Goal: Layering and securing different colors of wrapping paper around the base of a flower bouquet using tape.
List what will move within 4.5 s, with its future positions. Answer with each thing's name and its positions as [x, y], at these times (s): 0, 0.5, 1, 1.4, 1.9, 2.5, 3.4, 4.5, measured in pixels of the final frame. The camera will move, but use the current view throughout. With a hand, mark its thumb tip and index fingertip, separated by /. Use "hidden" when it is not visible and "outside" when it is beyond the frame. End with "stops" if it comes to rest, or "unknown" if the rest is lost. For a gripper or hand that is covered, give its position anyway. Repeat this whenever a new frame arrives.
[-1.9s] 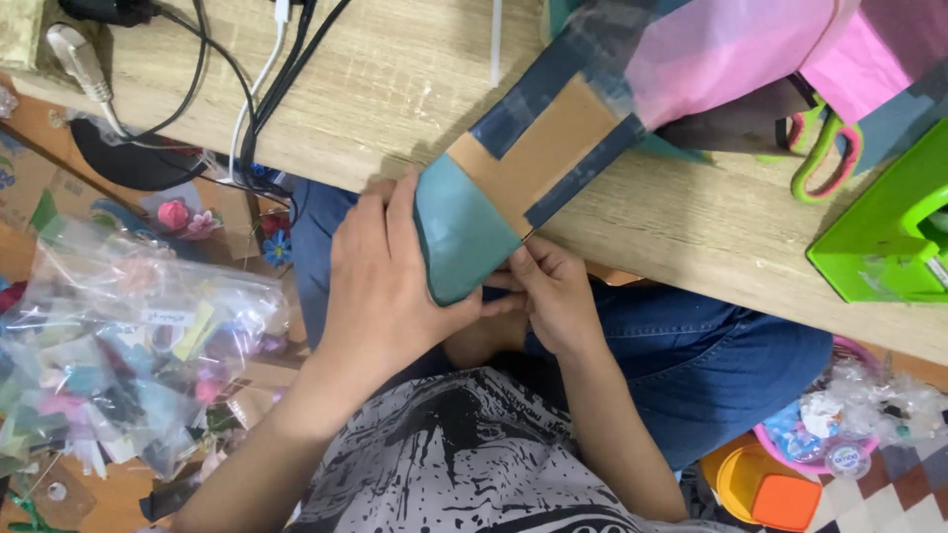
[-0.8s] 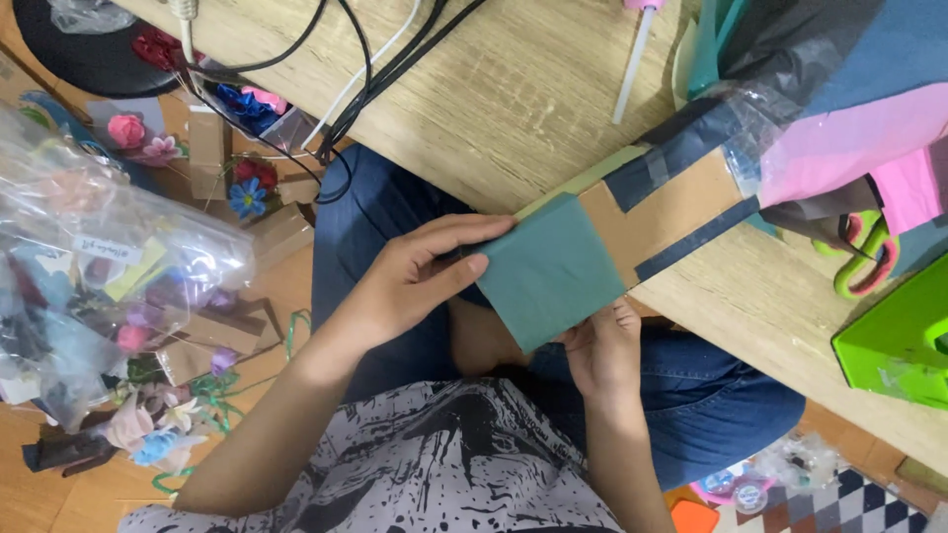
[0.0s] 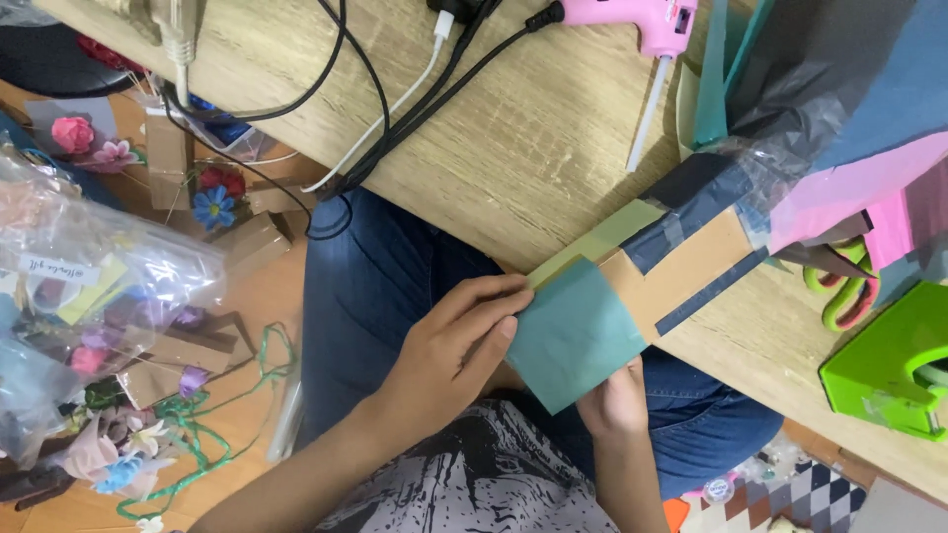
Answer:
paper-wrapped bouquet with cardboard base: [733, 200] [727, 198] [725, 208] [725, 209] [712, 211] [712, 209] [720, 198] [705, 188]
teal wrapping paper square: [572, 335] [557, 327] [562, 316] [568, 318] [557, 324] [554, 323] [567, 313] [563, 315]
left hand: [513, 323]/[536, 293] [518, 326]/[530, 280] [538, 306]/[559, 276] [571, 331]/[569, 285] [576, 379]/[553, 280] [566, 376]/[549, 282] [557, 364]/[564, 264] [559, 366]/[556, 261]
right hand: [589, 332]/[576, 322] [591, 337]/[580, 331] [597, 330]/[578, 325] [604, 330]/[573, 323] [612, 349]/[564, 333] [599, 345]/[559, 327] [915, 385]/[893, 385] [888, 405]/[845, 431]

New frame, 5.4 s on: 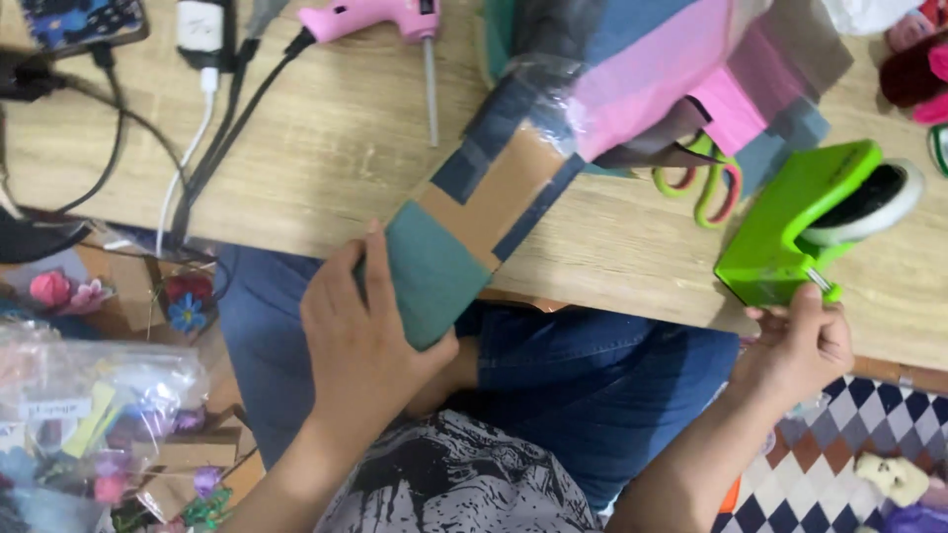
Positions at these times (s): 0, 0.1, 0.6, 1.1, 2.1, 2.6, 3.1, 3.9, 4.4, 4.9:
paper-wrapped bouquet with cardboard base: [545, 126] [540, 123] [544, 122] [527, 132] [524, 120] [533, 124] [547, 137] [526, 155] [568, 195] [567, 201]
teal wrapping paper square: [430, 274] [429, 275] [432, 275] [429, 269] [439, 270] [443, 271] [442, 282] [430, 286] [464, 332] [512, 341]
strip of clear tape: hidden hidden [566, 308] [467, 248] [468, 256] [479, 254] [470, 256] [461, 265] hidden hidden
strip of clear tape: hidden hidden hidden hidden hidden hidden hidden [819, 266] [813, 296] [808, 295]
left hand: [446, 325]/[379, 227] [445, 327]/[395, 231] [447, 323]/[422, 235] [442, 318]/[415, 236] [444, 323]/[418, 240] [448, 326]/[423, 239] [454, 334]/[431, 244] [444, 332]/[387, 233] [486, 389]/[440, 270] [539, 377]/[502, 293]
right hand: [817, 290]/[798, 333] [816, 293]/[802, 330] [588, 299]/[592, 312] [466, 232]/[489, 267] [458, 236]/[506, 273] [469, 247]/[547, 292] [536, 277]/[570, 278] [824, 275]/[818, 282] [812, 311]/[801, 323] [806, 304]/[779, 341]

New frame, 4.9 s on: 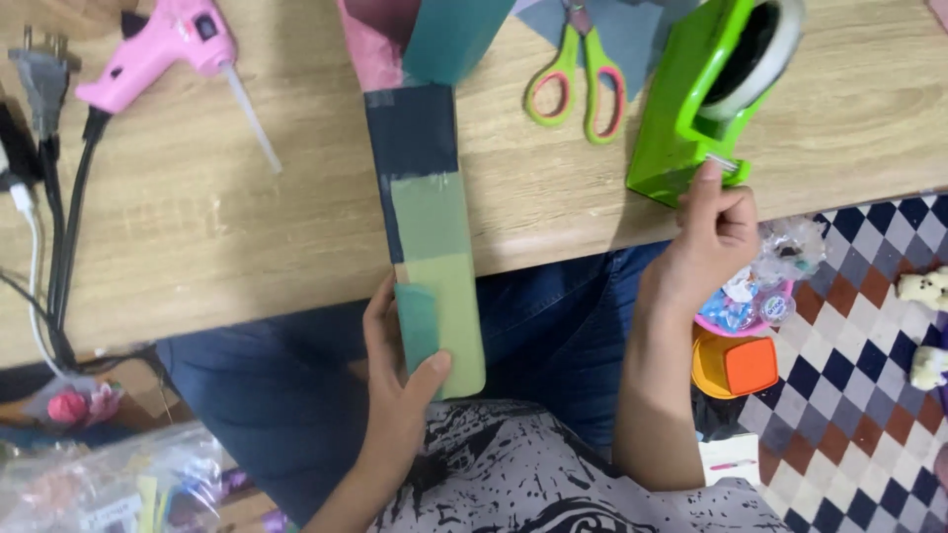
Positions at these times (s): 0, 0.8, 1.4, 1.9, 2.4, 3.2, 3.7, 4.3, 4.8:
paper-wrapped bouquet with cardboard base: [418, 155] [434, 183] [436, 188] [427, 193] [430, 191] [424, 191] [427, 191] [421, 183] [434, 183]
strip of clear tape: [717, 160] [714, 159] [500, 351] [470, 366] [463, 385] [452, 355] [451, 355] [455, 343] [453, 335]
right hand: [719, 170]/[702, 220] [712, 169]/[717, 210] [512, 358]/[507, 340] [485, 373]/[480, 346] [482, 382]/[487, 299] [467, 346]/[480, 332] [465, 343]/[476, 329] [472, 335]/[454, 318] [480, 337]/[462, 324]

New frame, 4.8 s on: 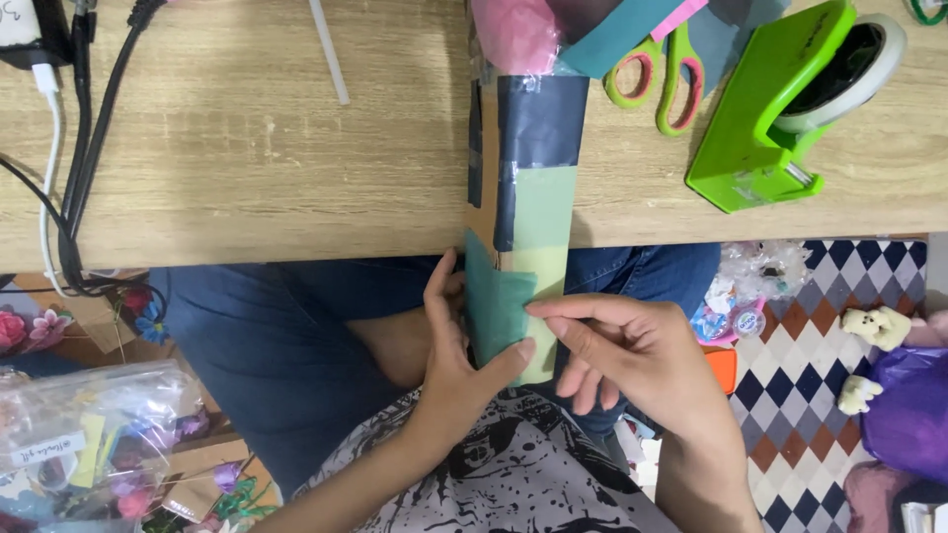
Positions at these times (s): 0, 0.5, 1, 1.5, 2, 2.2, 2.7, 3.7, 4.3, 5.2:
paper-wrapped bouquet with cardboard base: [530, 163] [533, 158] [536, 163] [537, 166] [530, 161] [502, 151] [454, 90] [517, 64] [514, 80] [563, 124]
teal wrapping paper square: [498, 308] [498, 307] [497, 307] [497, 313] [488, 320] [455, 330] [383, 319] [412, 276] [429, 304] [457, 318]
strip of clear tape: hidden hidden hidden hidden hidden hidden [422, 282] [458, 234] [475, 257] hidden
strip of clear tape: [529, 321] [530, 314] [529, 318] [529, 324] [525, 325] [505, 338] hidden hidden hidden hidden
strip of clear tape: hidden hidden hidden hidden hidden hidden hidden [813, 152] [809, 193] [775, 195]
left hand: [526, 350]/[451, 254] [526, 354]/[449, 256] [526, 353]/[448, 253] [535, 379]/[444, 257] [529, 389]/[429, 262] [503, 392]/[383, 270] [450, 356]/[267, 305] [452, 313]/[317, 284] [463, 326]/[364, 327] [463, 343]/[411, 352]
right hand: [560, 328]/[537, 311] [537, 303]/[564, 299] [534, 324]/[564, 299] [530, 345]/[558, 297] [526, 410]/[565, 283] [525, 349]/[578, 238] [770, 197]/[790, 192] [828, 152]/[814, 168] [824, 207]/[809, 223] [765, 205]/[748, 256]

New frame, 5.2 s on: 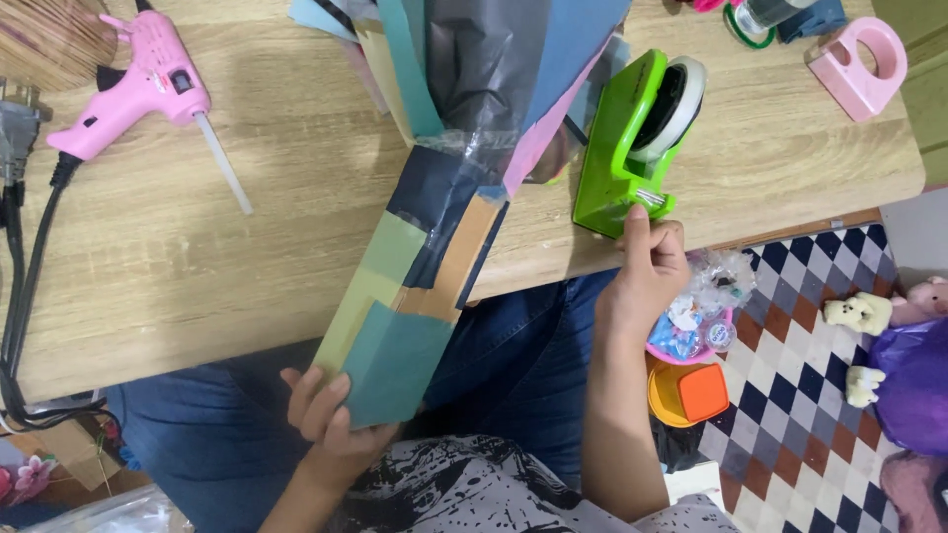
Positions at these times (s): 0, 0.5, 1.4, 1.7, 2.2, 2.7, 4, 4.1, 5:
paper-wrapped bouquet with cardboard base: [456, 178] [425, 162] [481, 183] [482, 183] [481, 178] [467, 178] [467, 179] [466, 181] [438, 175]
teal wrapping paper square: [394, 364] [385, 331] [430, 334] [432, 334] [432, 329] [419, 334] [418, 338] [418, 339] [395, 368]
strip of clear tape: [644, 204] [643, 209] [649, 197] [644, 192] [645, 186] [649, 185] [552, 320] [463, 359] [393, 343]
left hand: [409, 387]/[346, 403] [377, 364]/[353, 386] [409, 374]/[402, 379] [414, 378]/[407, 365] [401, 366]/[405, 347] [388, 360]/[353, 307] [387, 361]/[356, 315] [388, 361]/[356, 316] [391, 379]/[345, 325]
right hand: [640, 214]/[637, 261] [641, 218]/[641, 263] [646, 208]/[643, 260] [642, 201]/[640, 252] [649, 196]/[653, 238] [651, 193]/[652, 226] [550, 340]/[593, 326] [469, 379]/[523, 343] [394, 361]/[434, 326]

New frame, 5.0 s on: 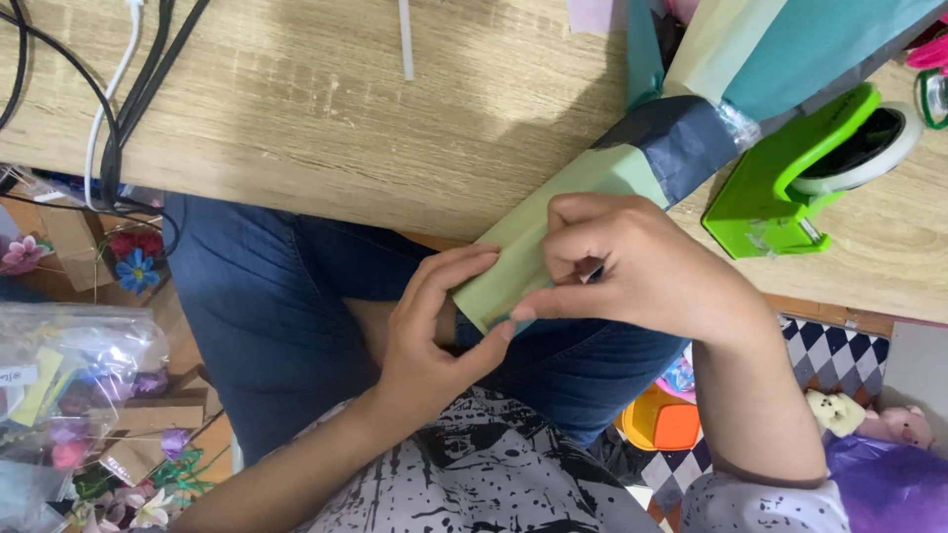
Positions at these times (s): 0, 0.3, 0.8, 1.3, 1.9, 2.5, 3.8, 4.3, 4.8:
paper-wrapped bouquet with cardboard base: [674, 145] [672, 136] [678, 144] [674, 141] [672, 139] [676, 142] [685, 131] [688, 125] [636, 114]
teal wrapping paper square: [521, 321] [542, 291] [518, 303] [532, 291] [527, 310] [527, 308] [540, 293] [541, 281] [502, 274]
strip of clear tape: [533, 296] [566, 254] [531, 281] [529, 279] [520, 288] [518, 286] [531, 276] [539, 255] hidden
left hand: [507, 330]/[490, 258] [498, 308]/[486, 251] [497, 307]/[490, 246] [504, 310]/[488, 245] [508, 310]/[489, 246] [504, 312]/[488, 248] [505, 311]/[487, 249] [499, 309]/[506, 256] [476, 311]/[455, 239]
right hand: [526, 315]/[588, 296] [580, 291]/[654, 277] [527, 319]/[589, 288] [541, 318]/[608, 290] [522, 300]/[582, 287] [510, 299]/[567, 274] [534, 278]/[606, 223] [622, 197]/[676, 214] [644, 276]/[633, 269]

